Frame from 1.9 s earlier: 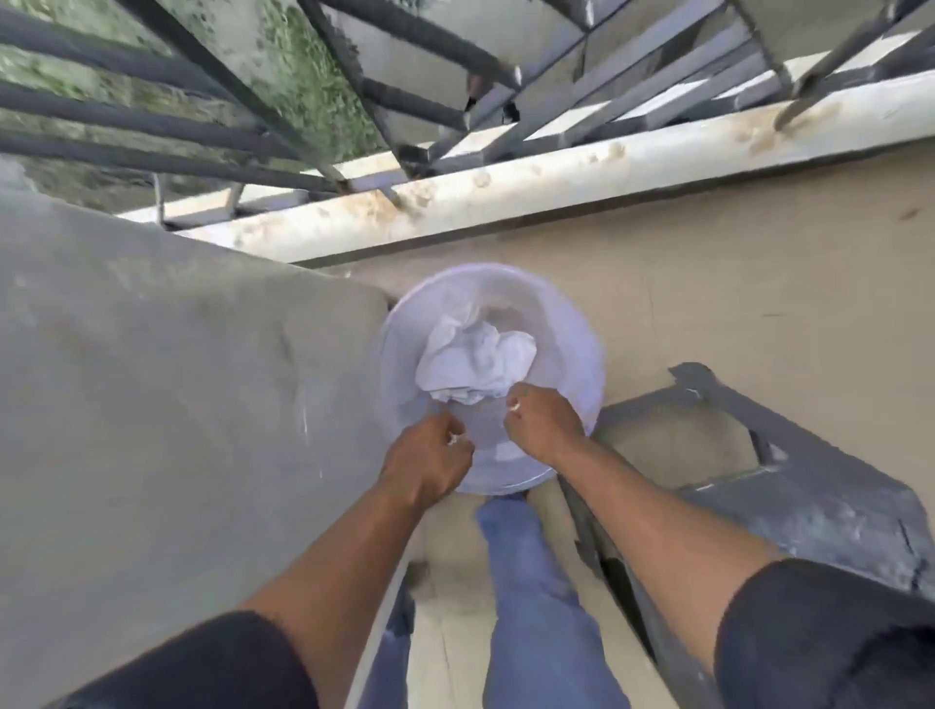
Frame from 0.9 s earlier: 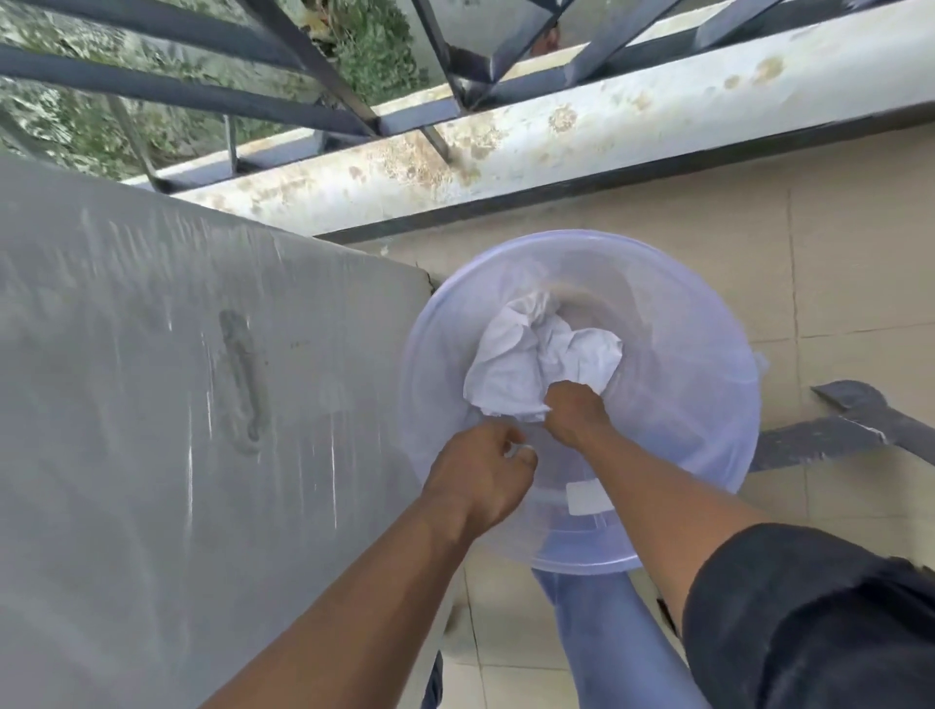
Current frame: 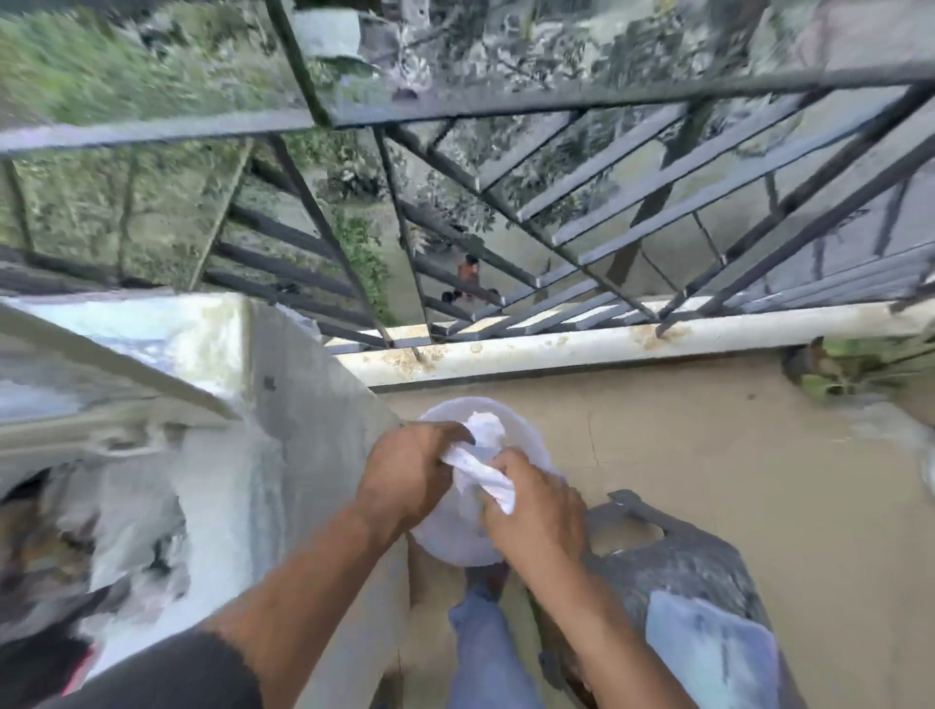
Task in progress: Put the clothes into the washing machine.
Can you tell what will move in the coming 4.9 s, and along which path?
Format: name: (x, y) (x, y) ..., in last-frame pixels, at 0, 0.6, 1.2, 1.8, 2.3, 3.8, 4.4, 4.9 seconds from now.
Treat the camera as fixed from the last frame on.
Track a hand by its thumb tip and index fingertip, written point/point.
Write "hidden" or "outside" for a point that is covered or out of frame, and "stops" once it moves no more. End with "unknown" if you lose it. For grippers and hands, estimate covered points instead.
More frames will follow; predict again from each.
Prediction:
white cloth: (478, 460) (397, 555) outside outside outside (63, 693) outside outside
left hand: (442, 463)/(474, 441) (228, 470)/(309, 474) outside/(103, 580) unknown
right hand: (491, 491)/(489, 460) (542, 539)/(541, 560) unknown

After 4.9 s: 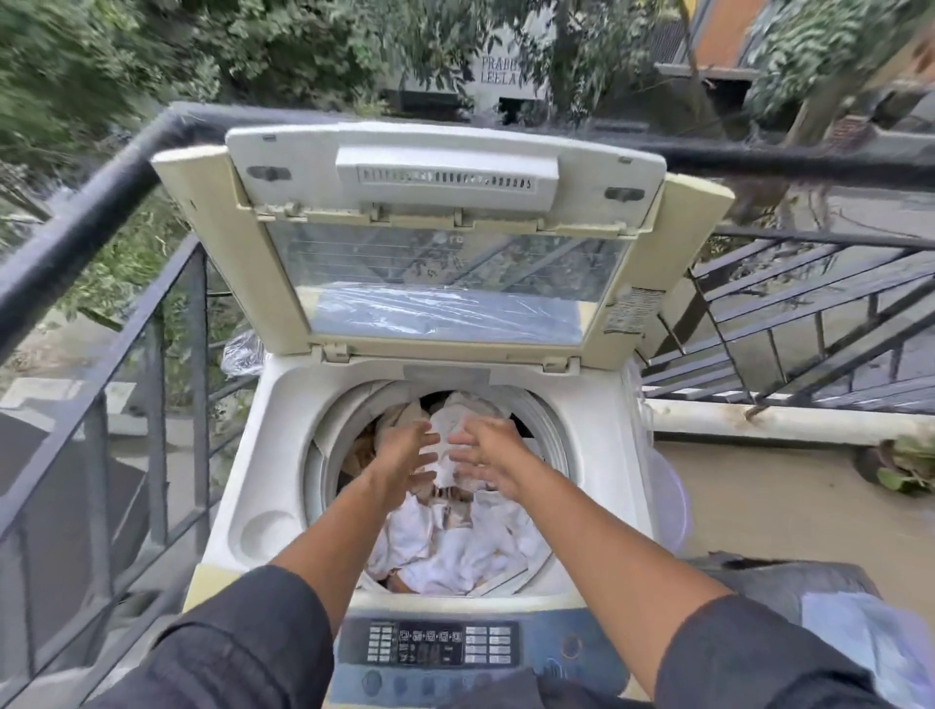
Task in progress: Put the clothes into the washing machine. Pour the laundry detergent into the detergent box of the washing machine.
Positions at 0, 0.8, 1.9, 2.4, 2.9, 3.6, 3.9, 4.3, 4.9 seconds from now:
clear plastic detergent tub: (869, 643) (869, 643) (869, 643) (869, 643) (869, 643) (869, 643) (869, 643) (870, 641) (862, 625)
small green scoop: hidden hidden hidden hidden hidden hidden outside (911, 634) (908, 629)
left hand: (430, 427)/(440, 432) (404, 359)/(418, 375) (405, 394)/(425, 407) (406, 418)/(421, 435) (502, 442)/(520, 453) (835, 516)/(828, 505) (910, 581)/(890, 559) (907, 609)/(881, 584) (921, 598)/(872, 593)
right hand: (462, 425)/(458, 428) (481, 367)/(467, 380) (484, 405)/(473, 411) (493, 413)/(477, 428) (582, 433)/(562, 444) (872, 559)/(870, 545) (914, 635)/outside (886, 657)/outside (883, 654)/outside

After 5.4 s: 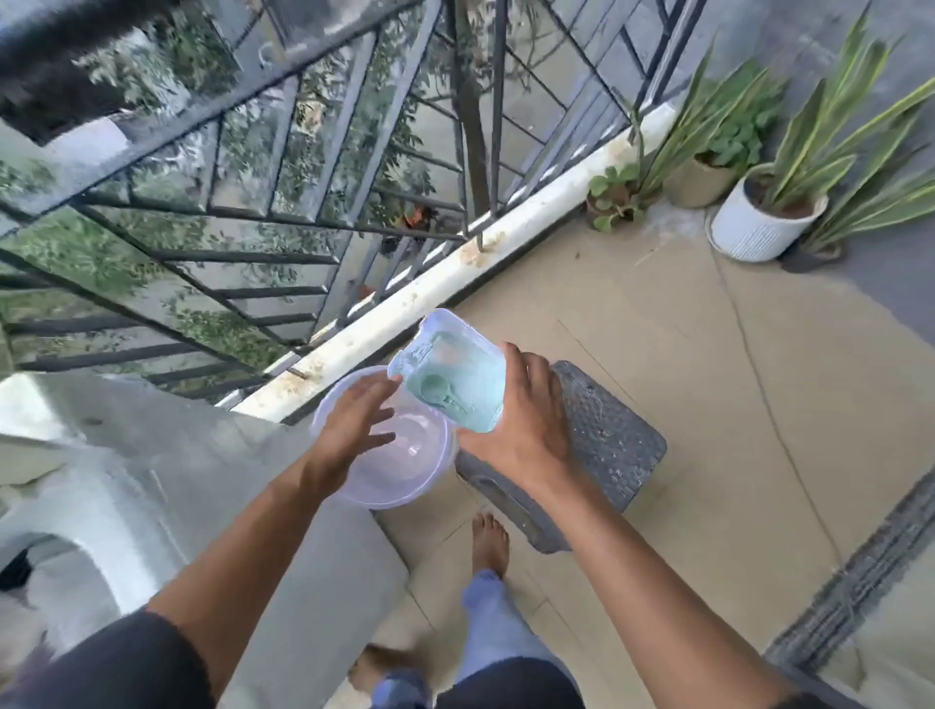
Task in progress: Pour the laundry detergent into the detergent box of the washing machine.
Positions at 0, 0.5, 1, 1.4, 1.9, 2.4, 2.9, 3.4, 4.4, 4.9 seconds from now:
clear plastic detergent tub: (454, 371) (177, 440) outside outside outside outside outside outside outside outside
small green scoop: (441, 392) (43, 543) outside outside outside outside outside outside outside outside
left hand: (398, 374)/(395, 375) outside/(59, 479) outside outside outside outside outside outside outside outside
right hand: (453, 438)/(497, 352) (109, 596)/(151, 394) outside outside outside outside outside outside outside outside

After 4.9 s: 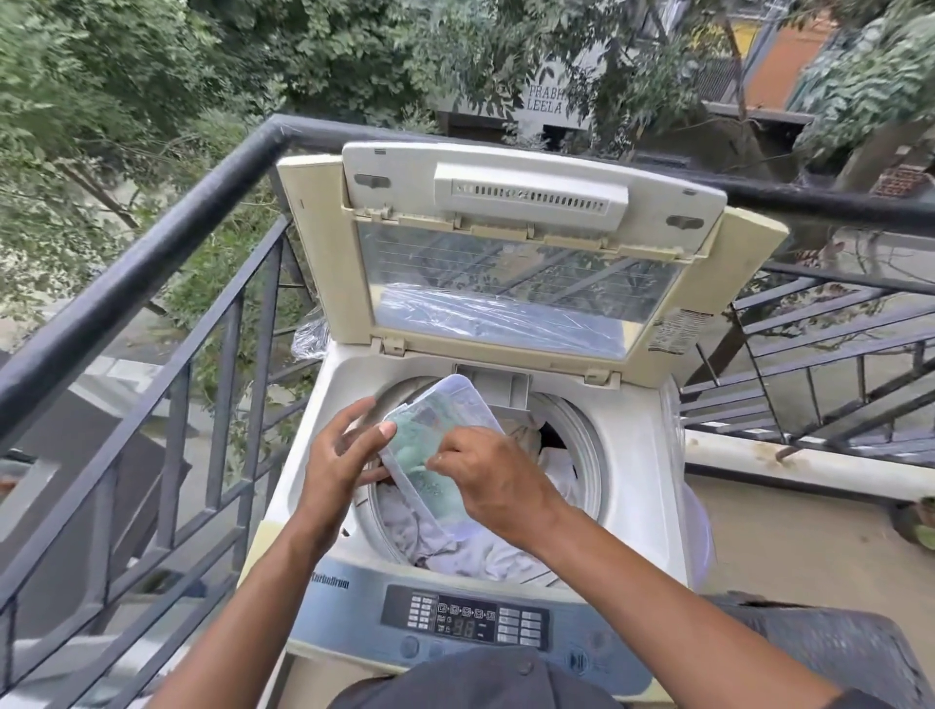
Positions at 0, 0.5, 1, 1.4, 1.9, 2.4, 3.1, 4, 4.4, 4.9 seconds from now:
small green scoop: (419, 468) (444, 473) (444, 470) (437, 482) (450, 456) (476, 408) (476, 377) (500, 381) (521, 384) (516, 376)
left hand: (392, 428)/(379, 399) (401, 432)/(375, 397) (405, 428)/(370, 396) (408, 430)/(373, 394) (391, 436)/(367, 420) (395, 441)/(387, 439) (403, 440)/(392, 446) (411, 440)/(401, 449) stops
right hand: (457, 463)/(434, 467) (499, 478)/(478, 483) (466, 474)/(460, 472) (447, 477)/(448, 472) (496, 462)/(491, 455) (518, 423)/(517, 419) (511, 386)/(501, 384) (530, 382)/(523, 379) (549, 389)/(540, 389) (539, 387)/(532, 381)

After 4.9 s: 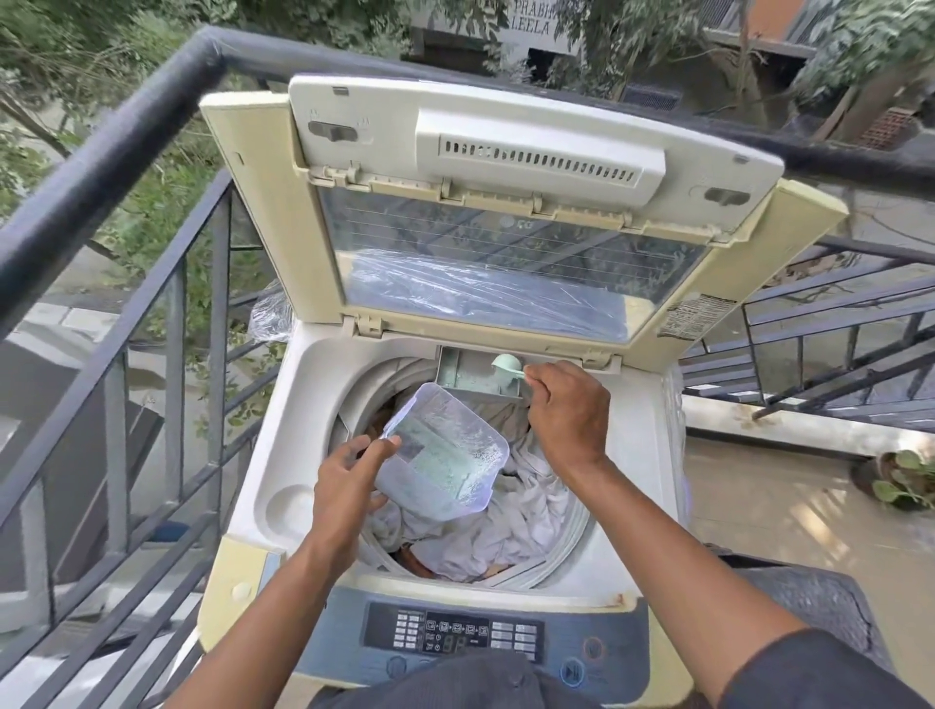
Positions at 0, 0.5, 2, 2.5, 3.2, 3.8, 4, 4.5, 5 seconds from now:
clear plastic detergent tub: (441, 453) (435, 450) (425, 458) (428, 445) (417, 448) (423, 453) (426, 451) (431, 455) (425, 459)
small green scoop: (510, 365) (496, 360) (446, 457) (497, 378) (466, 364) (494, 369) (504, 370) (509, 374) (491, 383)
left hand: (395, 443)/(382, 440) (388, 439)/(376, 440) (398, 446)/(366, 424) (397, 436)/(359, 421) (385, 437)/(349, 426) (391, 441)/(353, 426) (394, 443)/(355, 425) (397, 446)/(358, 426) (380, 446)/(362, 438)
right hand: (536, 379)/(528, 372) (530, 374)/(520, 371) (492, 456)/(486, 450) (539, 393)/(536, 389) (497, 362)/(491, 360) (519, 366)/(514, 374) (531, 377)/(523, 382) (533, 390)/(533, 399) (537, 387)/(530, 378)

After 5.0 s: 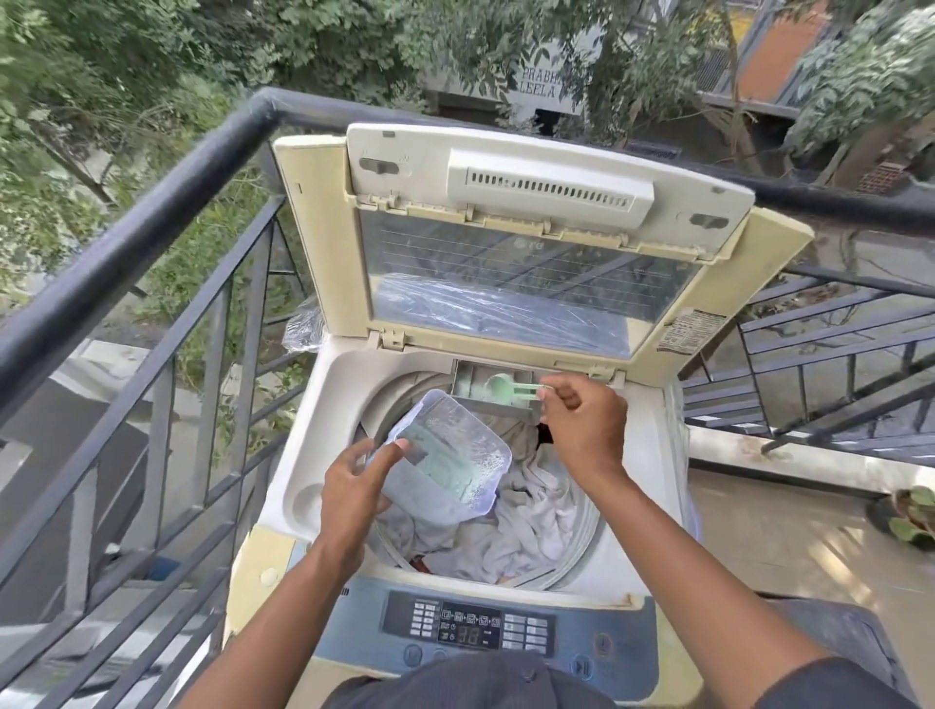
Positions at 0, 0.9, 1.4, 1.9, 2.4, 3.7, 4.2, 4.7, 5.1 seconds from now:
clear plastic detergent tub: (444, 458) (461, 458) (567, 446) (793, 504) (914, 611) (864, 695) (874, 703) stops
small green scoop: (505, 389) (463, 473) (577, 466) (864, 538) outside outside outside stops
left hand: (405, 440)/(385, 440) (401, 442)/(415, 441) (506, 426)/(524, 418) (789, 464)/(810, 456) outside outside/(894, 658) outside/(931, 589) (769, 467)/(767, 467) (579, 416)/(587, 420)
right hand: (547, 392)/(541, 384) (536, 444)/(534, 423) (671, 458)/(632, 443) outside/(910, 523) outside outside outside (843, 494)/(831, 489) (639, 418)/(638, 411)

